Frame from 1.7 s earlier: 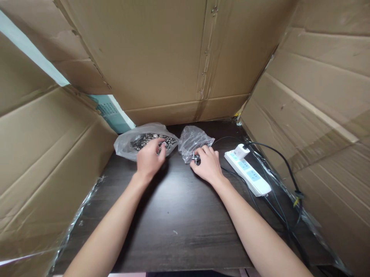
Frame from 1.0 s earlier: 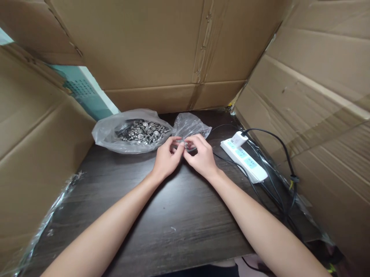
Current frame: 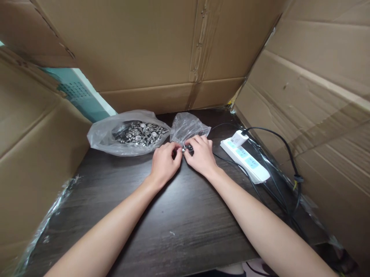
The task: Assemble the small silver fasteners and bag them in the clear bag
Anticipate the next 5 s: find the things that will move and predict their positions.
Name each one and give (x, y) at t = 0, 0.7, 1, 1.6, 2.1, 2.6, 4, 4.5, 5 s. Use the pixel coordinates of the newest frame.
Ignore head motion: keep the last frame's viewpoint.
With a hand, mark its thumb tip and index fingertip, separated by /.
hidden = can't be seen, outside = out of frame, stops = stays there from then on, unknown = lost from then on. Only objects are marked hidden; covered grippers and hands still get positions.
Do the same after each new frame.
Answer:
small silver fastener stud: (178, 148) (179, 150) (180, 146) (180, 141) (176, 141) (175, 144) (177, 145) stops
left hand: (180, 149)/(182, 150) (177, 152)/(181, 148) (179, 148)/(180, 145) (181, 144)/(182, 141) (177, 144)/(177, 142) (177, 144)/(177, 146) (179, 146)/(180, 151) stops

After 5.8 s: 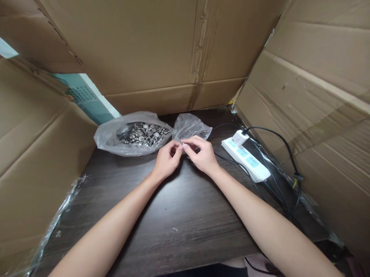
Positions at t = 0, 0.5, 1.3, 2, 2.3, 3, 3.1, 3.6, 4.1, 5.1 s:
left hand: (184, 147)/(183, 150) (185, 147)/(185, 150) (184, 147)/(182, 150) (182, 146)/(182, 150) (182, 146)/(182, 150) (183, 147)/(183, 150) (185, 148)/(184, 151) (185, 149)/(184, 151) (186, 150)/(185, 152) (188, 153)/(188, 147)
right hand: (184, 145)/(180, 144) (183, 145)/(183, 145) (184, 146)/(180, 144) (183, 146)/(179, 141) (184, 144)/(179, 143) (183, 145)/(182, 145) (183, 144)/(185, 149) (192, 138)/(195, 156) (197, 136)/(198, 155) (190, 142)/(193, 153)

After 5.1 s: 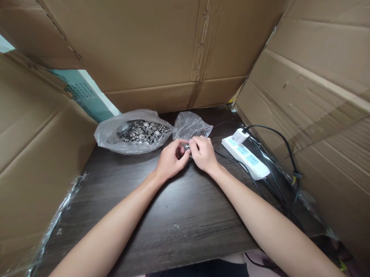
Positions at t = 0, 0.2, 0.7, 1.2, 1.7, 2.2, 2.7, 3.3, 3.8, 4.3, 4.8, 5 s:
right hand: (191, 140)/(194, 150) (193, 138)/(197, 149) (191, 138)/(197, 150) (196, 135)/(193, 147) (197, 134)/(193, 149) (190, 138)/(196, 150) (188, 140)/(193, 152) (187, 141)/(192, 152) (189, 145)/(189, 150) (191, 139)/(194, 152) (190, 139)/(193, 153) (190, 143)/(192, 150)

